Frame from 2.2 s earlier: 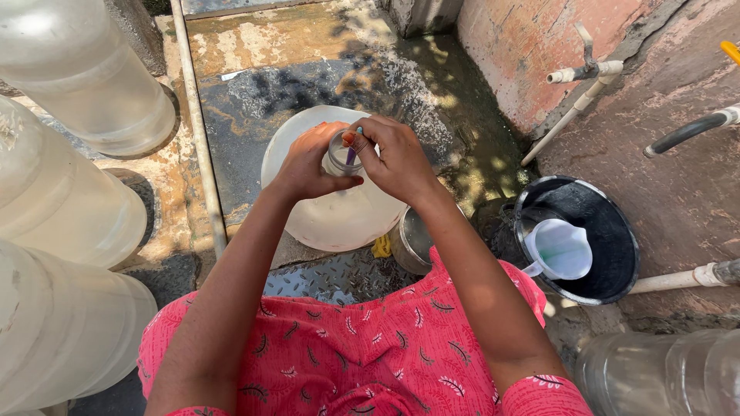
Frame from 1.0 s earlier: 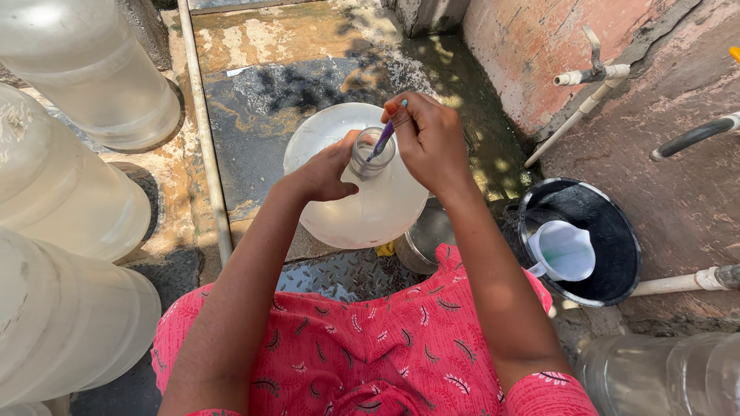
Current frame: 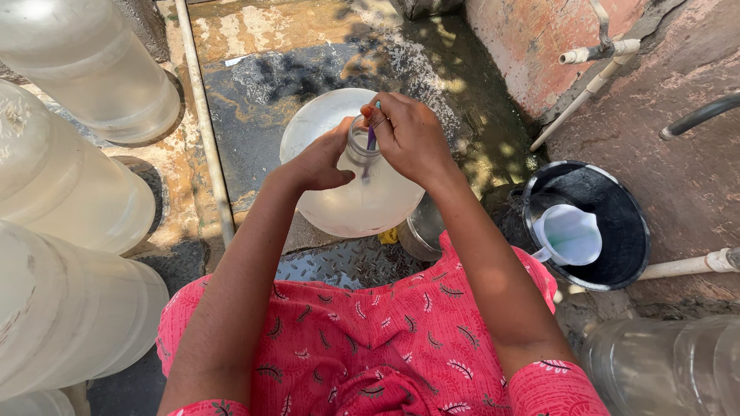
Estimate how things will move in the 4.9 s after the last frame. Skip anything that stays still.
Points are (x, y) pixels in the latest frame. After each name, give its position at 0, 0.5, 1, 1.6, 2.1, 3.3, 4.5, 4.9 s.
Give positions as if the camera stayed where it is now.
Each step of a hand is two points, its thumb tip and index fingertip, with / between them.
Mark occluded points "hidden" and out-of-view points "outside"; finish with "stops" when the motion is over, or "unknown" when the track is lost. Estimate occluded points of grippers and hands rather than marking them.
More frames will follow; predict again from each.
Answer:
purple and teal toothbrush: (371, 135) (369, 140) (367, 137) (375, 145) (376, 150) (364, 149) (390, 124) (378, 130)
left hand: (353, 179)/(363, 116) (352, 181)/(361, 115) (350, 185)/(360, 120) (345, 189)/(362, 134) (350, 189)/(368, 134) (367, 187)/(369, 130) (357, 170)/(369, 128) (358, 171)/(369, 130)
right hand: (371, 105)/(373, 109) (366, 107)/(368, 109) (364, 107)/(369, 112) (371, 120)/(374, 130) (370, 117)/(375, 130) (368, 123)/(370, 127) (397, 96)/(398, 111) (382, 102)/(382, 111)

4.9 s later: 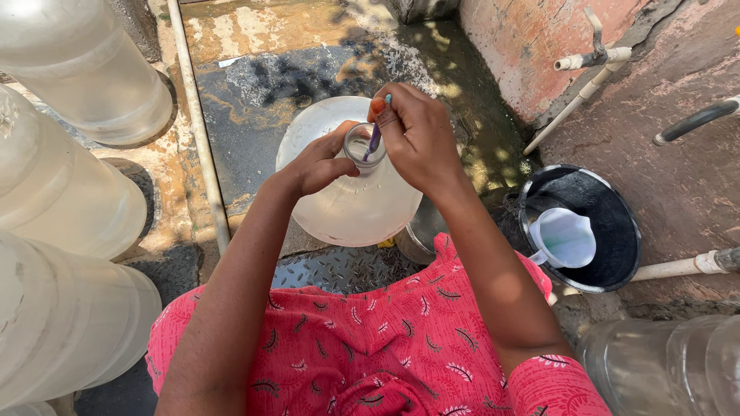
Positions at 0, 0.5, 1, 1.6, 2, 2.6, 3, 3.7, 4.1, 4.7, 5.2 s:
purple and teal toothbrush: (376, 135) (384, 130) (382, 130) (400, 127) (382, 137) (400, 135) (384, 143) (376, 160) (369, 129) (360, 161) (386, 144)
left hand: (354, 176)/(366, 134) (355, 174)/(367, 132) (353, 175)/(365, 132) (353, 177)/(368, 133) (351, 175)/(366, 130) (348, 183)/(365, 135) (348, 185)/(364, 132) (354, 195)/(368, 139) (377, 178)/(347, 118) (347, 202)/(351, 153) (346, 190)/(355, 136)
right hand: (380, 108)/(380, 116) (391, 102)/(390, 115) (389, 101)/(389, 113) (407, 103)/(410, 116) (388, 119)/(388, 120) (408, 127)/(413, 128) (392, 135)/(387, 123) (370, 133)/(371, 135) (379, 99)/(371, 112) (357, 139)/(358, 143) (398, 130)/(397, 132)

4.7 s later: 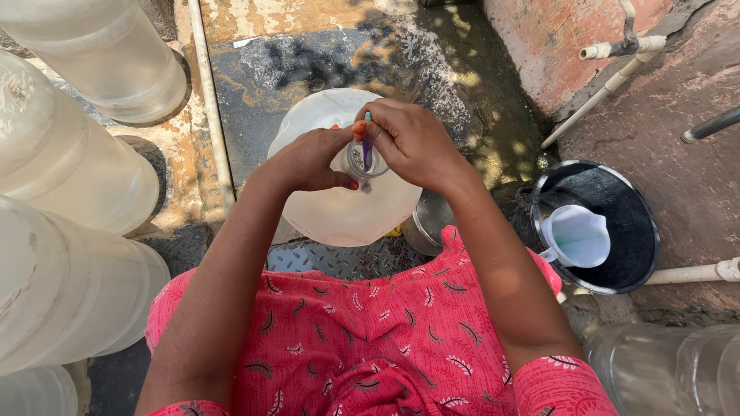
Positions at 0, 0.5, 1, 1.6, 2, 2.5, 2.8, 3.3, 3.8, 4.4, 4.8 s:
purple and teal toothbrush: (367, 148) (391, 131) (397, 128) (387, 133) (399, 137) (400, 139) (376, 149) (377, 146) (372, 138) (365, 144) (365, 145)
left hand: (352, 190)/(359, 140) (352, 178)/(363, 123) (353, 178)/(364, 121) (352, 179)/(364, 124) (352, 181)/(364, 128) (351, 185)/(366, 132) (353, 185)/(368, 131) (355, 182)/(371, 132) (347, 178)/(369, 120) (361, 179)/(369, 126) (369, 185)/(369, 144)
right hand: (364, 126)/(365, 129) (404, 116)/(404, 119) (411, 113)/(409, 119) (398, 117)/(394, 119) (417, 129)/(411, 126) (424, 128)/(415, 127) (374, 125)/(371, 119) (380, 121)/(374, 115) (375, 110)/(374, 112) (362, 129)/(362, 122) (368, 134)/(368, 130)

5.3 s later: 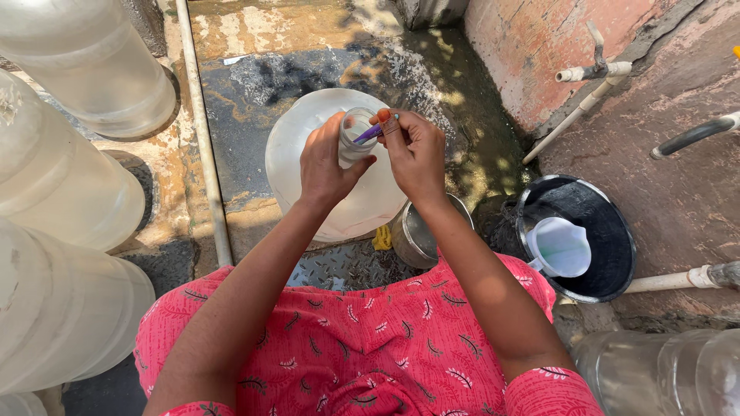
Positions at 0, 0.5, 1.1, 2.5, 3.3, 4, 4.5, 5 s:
purple and teal toothbrush: (371, 132) (369, 171) (366, 138) (382, 157) (374, 158) (371, 144) (376, 168) (370, 142)
left hand: (376, 161)/(345, 110) (347, 204)/(364, 159) (368, 161)/(348, 122) (359, 202)/(375, 148) (359, 206)/(375, 153) (381, 181)/(367, 126) (356, 200)/(377, 149) (371, 176)/(359, 125)
right hand: (383, 112)/(375, 120) (365, 157)/(368, 152) (380, 118)/(369, 128) (379, 134)/(380, 143) (374, 131)/(373, 148) (376, 122)/(371, 132) (378, 152)/(376, 151) (378, 120)/(371, 133)

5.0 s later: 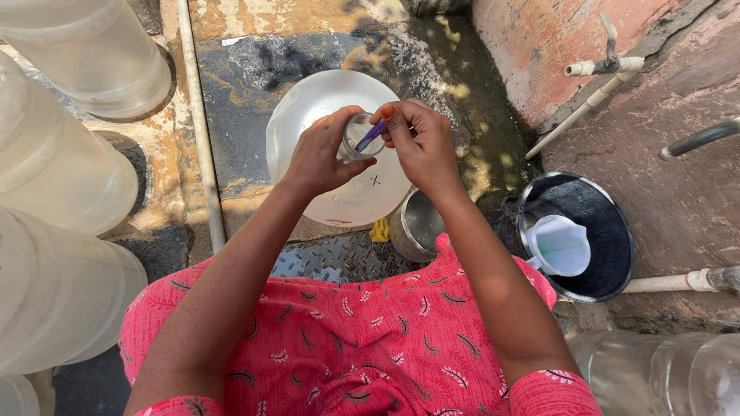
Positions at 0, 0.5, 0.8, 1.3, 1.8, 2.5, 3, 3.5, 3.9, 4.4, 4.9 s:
large translucent water jug: (342, 148) (345, 163) (347, 163) (342, 160) (342, 159) (344, 158) (343, 160) (342, 159) (348, 161) (352, 159) (346, 163)
purple and teal toothbrush: (373, 132) (369, 159) (376, 140) (393, 126) (395, 127) (389, 134) (383, 138) (380, 141) (407, 141) (409, 134) (372, 140)
left hand: (373, 166)/(362, 113) (361, 194)/(377, 139) (375, 190)/(378, 135) (386, 183)/(373, 131) (381, 183)/(371, 128) (379, 182)/(369, 127) (378, 182)/(372, 131) (378, 183)/(375, 130) (374, 182)/(378, 129) (377, 182)/(383, 130) (383, 170)/(373, 118)
right hand: (383, 109)/(375, 122) (371, 146)/(370, 142) (380, 126)/(383, 121) (403, 107)/(400, 107) (404, 110)/(402, 110) (398, 117)/(395, 117) (390, 119)/(387, 123) (385, 120)/(383, 124) (417, 126)/(416, 132) (417, 115)/(416, 121) (376, 127)/(373, 129)

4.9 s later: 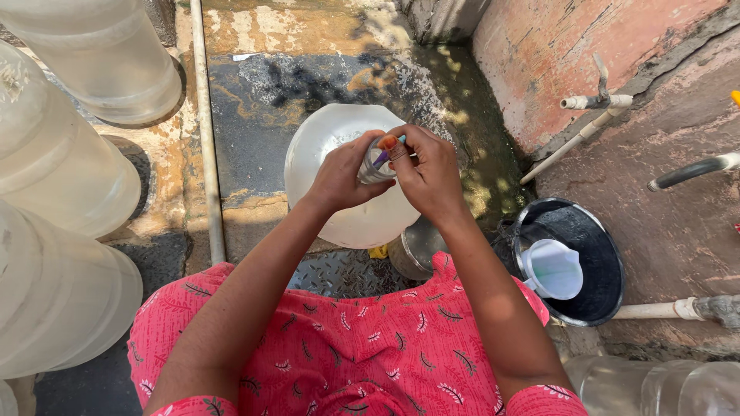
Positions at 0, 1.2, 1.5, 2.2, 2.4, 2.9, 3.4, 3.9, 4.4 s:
purple and teal toothbrush: (385, 155) (386, 154) (423, 154) (388, 162) (413, 158) (414, 161) (408, 162) (412, 159) (415, 168)
left hand: (392, 183)/(384, 133) (390, 189)/(392, 148) (388, 188)/(391, 146) (392, 191)/(395, 146) (401, 187)/(384, 134) (385, 200)/(391, 143) (379, 198)/(389, 143) (380, 194)/(386, 145) (382, 193)/(387, 151)
right hand: (389, 143)/(386, 144) (391, 133)/(393, 132) (437, 140)/(435, 146) (389, 142)/(389, 144) (425, 140)/(423, 148) (423, 140)/(420, 149) (419, 149)/(418, 149) (425, 149)/(421, 146) (429, 162)/(430, 160)

